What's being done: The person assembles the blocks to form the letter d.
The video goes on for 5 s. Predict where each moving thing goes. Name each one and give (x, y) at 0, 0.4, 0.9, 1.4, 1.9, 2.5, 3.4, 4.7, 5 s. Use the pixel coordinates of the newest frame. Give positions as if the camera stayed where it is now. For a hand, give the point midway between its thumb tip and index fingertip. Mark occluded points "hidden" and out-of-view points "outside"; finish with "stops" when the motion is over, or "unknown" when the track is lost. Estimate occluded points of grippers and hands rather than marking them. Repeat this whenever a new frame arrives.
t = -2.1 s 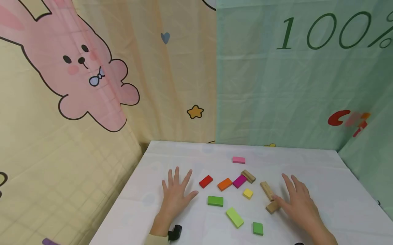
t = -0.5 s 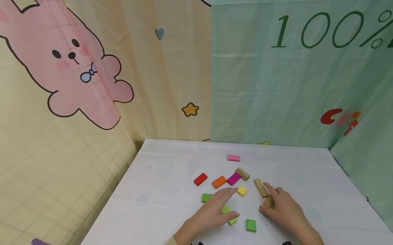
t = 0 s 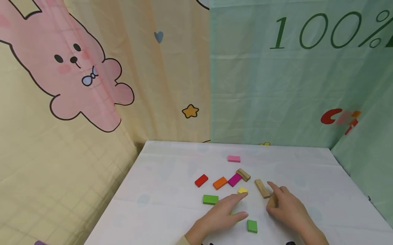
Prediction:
plain wooden block: (272, 201) (269, 198) (263, 202) (259, 206) (257, 204) stops
left hand: (247, 205) (249, 205) (250, 207) (251, 213) (255, 219) (256, 221) (258, 226) (259, 229) (259, 229)
right hand: (267, 198) (265, 195) (258, 198) (253, 204) (252, 203) (250, 202) (260, 204) (262, 199) (262, 195)

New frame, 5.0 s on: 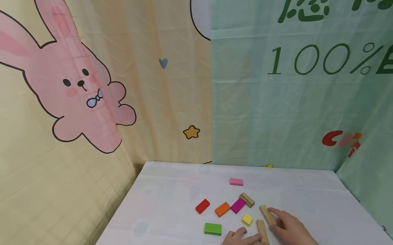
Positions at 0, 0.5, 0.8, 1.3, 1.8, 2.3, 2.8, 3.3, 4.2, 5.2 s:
plain wooden block: (268, 215) (268, 215) (268, 214) (270, 215) (269, 215) (269, 214) (268, 213) (265, 208) (263, 207) (258, 208)
right hand: (267, 220) (270, 222) (274, 223) (278, 224) (278, 221) (276, 216) (274, 212) (269, 200) (264, 197) (257, 203)

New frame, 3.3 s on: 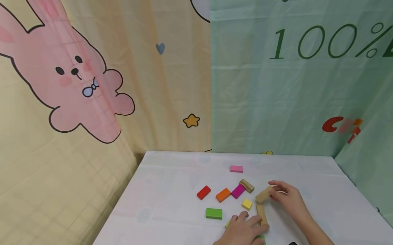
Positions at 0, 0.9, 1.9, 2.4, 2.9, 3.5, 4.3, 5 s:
right hand: (269, 187) (263, 184) (256, 189) (253, 193) (253, 193) (253, 193) (254, 191) (246, 182)

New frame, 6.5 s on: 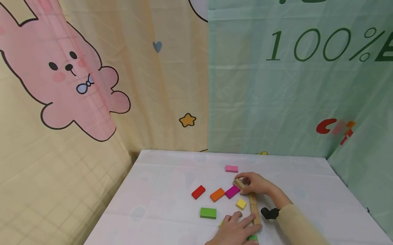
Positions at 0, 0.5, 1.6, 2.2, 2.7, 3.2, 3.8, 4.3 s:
wooden arch block: (240, 184) (240, 184) (243, 180) (248, 180) stops
right hand: (237, 186) (236, 185) (241, 178) (246, 177) (249, 172) (249, 175) (248, 177) (249, 179)

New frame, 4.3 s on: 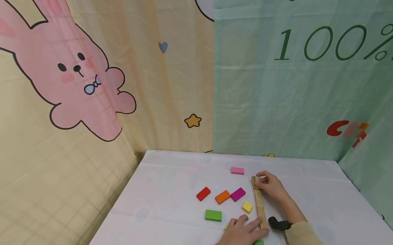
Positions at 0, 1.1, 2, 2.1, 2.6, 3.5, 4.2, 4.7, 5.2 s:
right hand: (256, 181) (254, 184) (255, 185) (254, 184) (255, 184) (257, 177) (242, 174) stops

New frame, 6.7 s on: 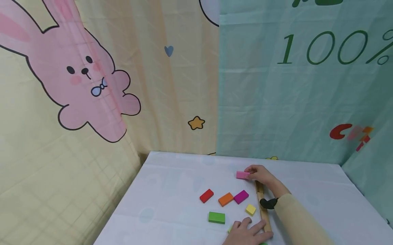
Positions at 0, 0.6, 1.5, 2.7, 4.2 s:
light pink block: (243, 175) (246, 173) (255, 173) stops
right hand: (245, 175) (247, 171) (258, 167) (258, 169) (256, 171)

